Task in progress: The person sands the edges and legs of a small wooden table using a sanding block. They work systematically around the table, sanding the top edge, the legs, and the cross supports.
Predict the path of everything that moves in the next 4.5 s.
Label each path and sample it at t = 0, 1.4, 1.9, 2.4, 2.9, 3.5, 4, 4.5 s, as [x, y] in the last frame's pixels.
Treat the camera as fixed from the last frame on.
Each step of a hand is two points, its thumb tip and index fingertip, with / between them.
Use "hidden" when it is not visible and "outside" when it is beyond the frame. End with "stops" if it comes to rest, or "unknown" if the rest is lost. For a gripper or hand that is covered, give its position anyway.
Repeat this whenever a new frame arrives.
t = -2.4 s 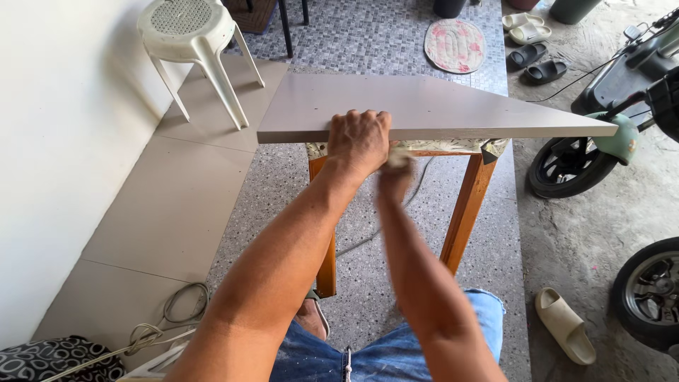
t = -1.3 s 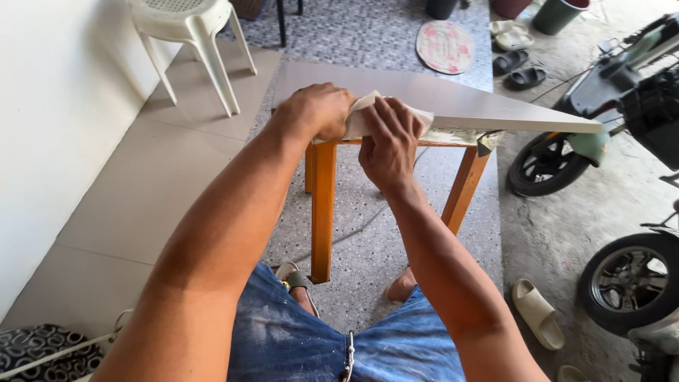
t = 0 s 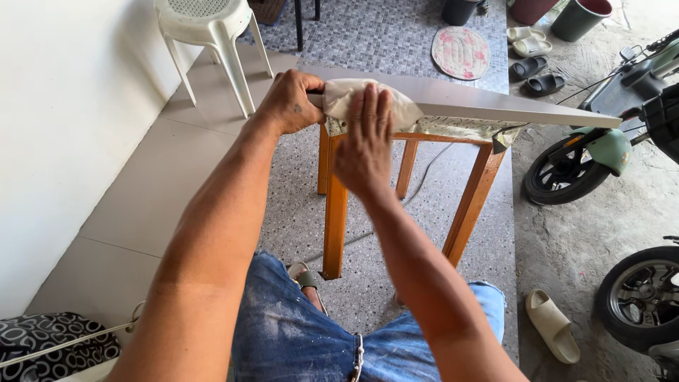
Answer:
small wooden table with grey top: [424, 129] [414, 120] [409, 114] [411, 115] [413, 118] [412, 108] [410, 104] [403, 112]
white sanding cloth: [366, 104] [351, 127] [337, 193] [336, 215] [339, 223] [344, 189] [344, 186] [345, 211]
left hand: [330, 115]/[329, 98] [342, 101]/[337, 90] [341, 101]/[342, 81] [340, 98]/[343, 82] [345, 98]/[347, 84] [360, 85]/[344, 71] [348, 78]/[353, 62] [341, 97]/[348, 88]
right hand: [361, 141]/[365, 94] [366, 140]/[356, 130] [341, 187]/[339, 190] [337, 208]/[341, 209] [342, 209]/[343, 208] [341, 189]/[341, 191] [341, 186]/[341, 190] [345, 217]/[343, 217]

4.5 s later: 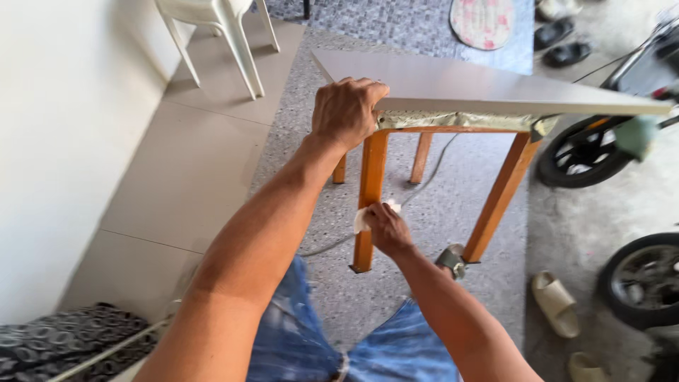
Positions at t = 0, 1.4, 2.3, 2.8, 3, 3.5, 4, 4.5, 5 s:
small wooden table with grey top: [446, 122] hidden [463, 146] [458, 142] [440, 138] [438, 136] [446, 140] [438, 135] [437, 142]
white sanding cloth: [371, 215] [382, 222] [375, 229] [401, 181] [450, 140] [430, 141] [420, 150] [443, 142] [482, 123]
right hand: [372, 222]/[370, 222] [377, 223]/[375, 229] [371, 224]/[369, 220] [400, 180]/[407, 177] [445, 152]/[447, 149] [432, 147]/[436, 141] [428, 143]/[437, 135] [429, 136]/[435, 134] [481, 139]/[479, 134]

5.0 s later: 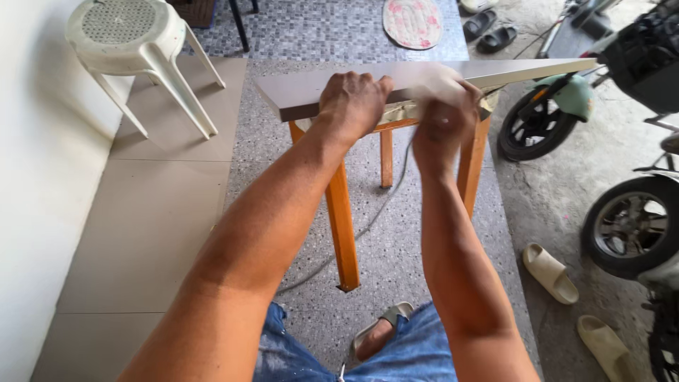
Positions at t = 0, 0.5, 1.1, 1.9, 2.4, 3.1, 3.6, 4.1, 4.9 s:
small wooden table with grey top: [395, 115] [391, 100] [367, 84] [351, 94] [331, 113] [329, 120] [307, 133] [304, 141] [306, 140]
white sanding cloth: [433, 85] [391, 114] [357, 120] [331, 120] [294, 192] [297, 190] [303, 226] [309, 269] [305, 219]
left hand: [372, 88]/[372, 95] [375, 89]/[364, 92] [339, 61]/[340, 69] [321, 47]/[324, 56] [278, 84]/[310, 64] [269, 145]/[301, 142] [278, 174]/[301, 143] [284, 181]/[303, 151] [287, 183]/[308, 148]
right hand: [435, 100]/[432, 96] [397, 119]/[398, 115] [363, 121]/[363, 118] [333, 126]/[337, 124] [292, 190]/[290, 179] [287, 177]/[291, 180] [296, 220]/[305, 216] [302, 257]/[312, 258] [288, 216]/[305, 223]

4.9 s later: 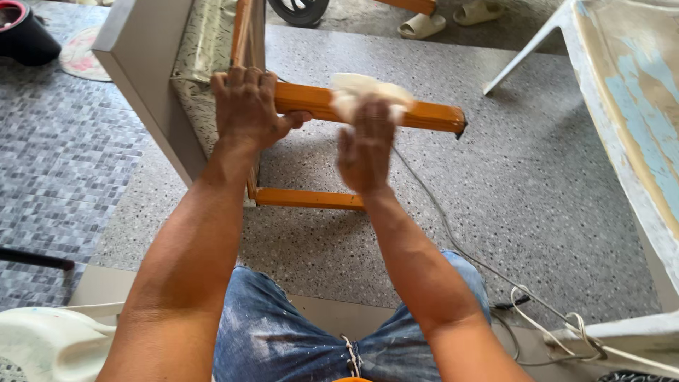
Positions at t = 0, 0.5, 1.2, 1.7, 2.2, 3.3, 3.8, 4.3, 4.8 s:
small wooden table with grey top: [253, 69] [239, 67] [242, 70] [241, 61] [237, 63] [239, 71] [245, 74] [175, 86] [118, 90]
white sanding cloth: [369, 95] [338, 91] [426, 101] [406, 97] [353, 96] [348, 83] [344, 107] [221, 140] [156, 156]
left hand: [309, 120]/[262, 82] [305, 114]/[255, 76] [309, 118]/[264, 84] [304, 119]/[262, 82] [305, 118]/[257, 82] [305, 119]/[261, 79] [319, 124]/[273, 83] [186, 144]/[130, 90] [150, 126]/[65, 141]
right hand: [357, 127]/[373, 99] [325, 128]/[335, 97] [394, 122]/[411, 97] [378, 120]/[384, 97] [369, 90]/[360, 76] [351, 113]/[348, 95] [347, 119]/[359, 92] [221, 155]/[238, 124] [154, 151]/[165, 154]

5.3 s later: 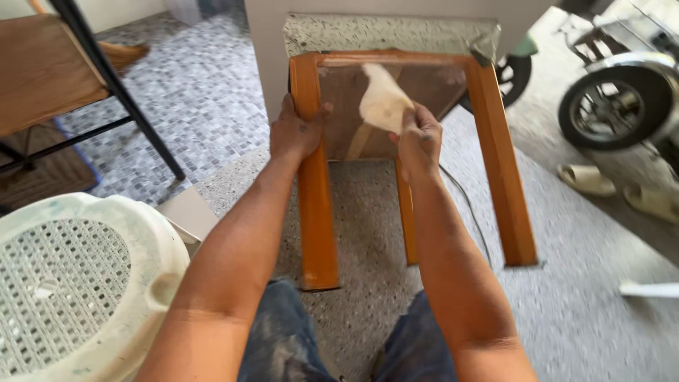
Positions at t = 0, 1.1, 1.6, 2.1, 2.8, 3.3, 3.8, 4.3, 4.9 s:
small wooden table with grey top: [382, 101] [379, 101] [376, 99] [380, 99] [387, 110] [386, 115] [421, 125] [433, 121] [426, 111]
white sanding cloth: [384, 101] [384, 48] [433, 47] [459, 65] [489, 150] [484, 135] [526, 116] [569, 157] [548, 163]
left hand: [332, 108]/[291, 93] [323, 108]/[308, 65] [323, 113]/[306, 61] [316, 88]/[318, 50] [394, 124]/[418, 79] [387, 129]/[409, 90] [410, 148]/[417, 108] [416, 149]/[410, 104] [455, 118]/[469, 76]
right hand: [407, 108]/[396, 106] [374, 89]/[377, 60] [425, 92]/[432, 58] [448, 98]/[464, 73] [477, 197]/[489, 153] [483, 188]/[491, 146] [535, 168]/[536, 118] [557, 199]/[573, 157] [521, 196]/[552, 170]

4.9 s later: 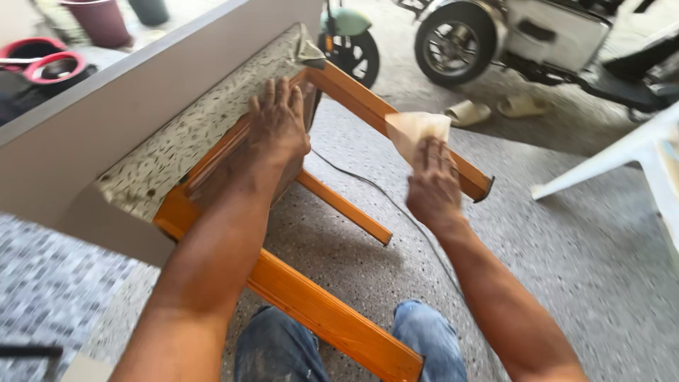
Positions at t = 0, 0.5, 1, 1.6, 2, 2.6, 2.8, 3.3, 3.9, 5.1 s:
small wooden table with grey top: [260, 149] [265, 151] [268, 142] [264, 142] [261, 143] [261, 143] [261, 143] [257, 136] [243, 133] [244, 135]
white sanding cloth: [417, 134] [408, 122] [451, 158] [446, 164] [393, 162] [366, 154] [432, 136] [381, 103] [377, 104] [346, 80]
left hand: [306, 131]/[297, 81] [313, 132]/[313, 88] [308, 134]/[311, 89] [342, 137]/[331, 85] [381, 147]/[384, 136] [368, 141]/[349, 85] [368, 126]/[347, 85] [306, 110]/[293, 84] [298, 117]/[276, 83] [284, 113]/[280, 80]
right hand: [409, 177]/[424, 140] [425, 165]/[420, 126] [456, 190]/[465, 153] [471, 179]/[461, 162] [429, 145]/[393, 145] [369, 166]/[393, 117] [432, 136]/[446, 122] [382, 118]/[396, 100] [373, 119]/[370, 102] [347, 114]/[333, 84]

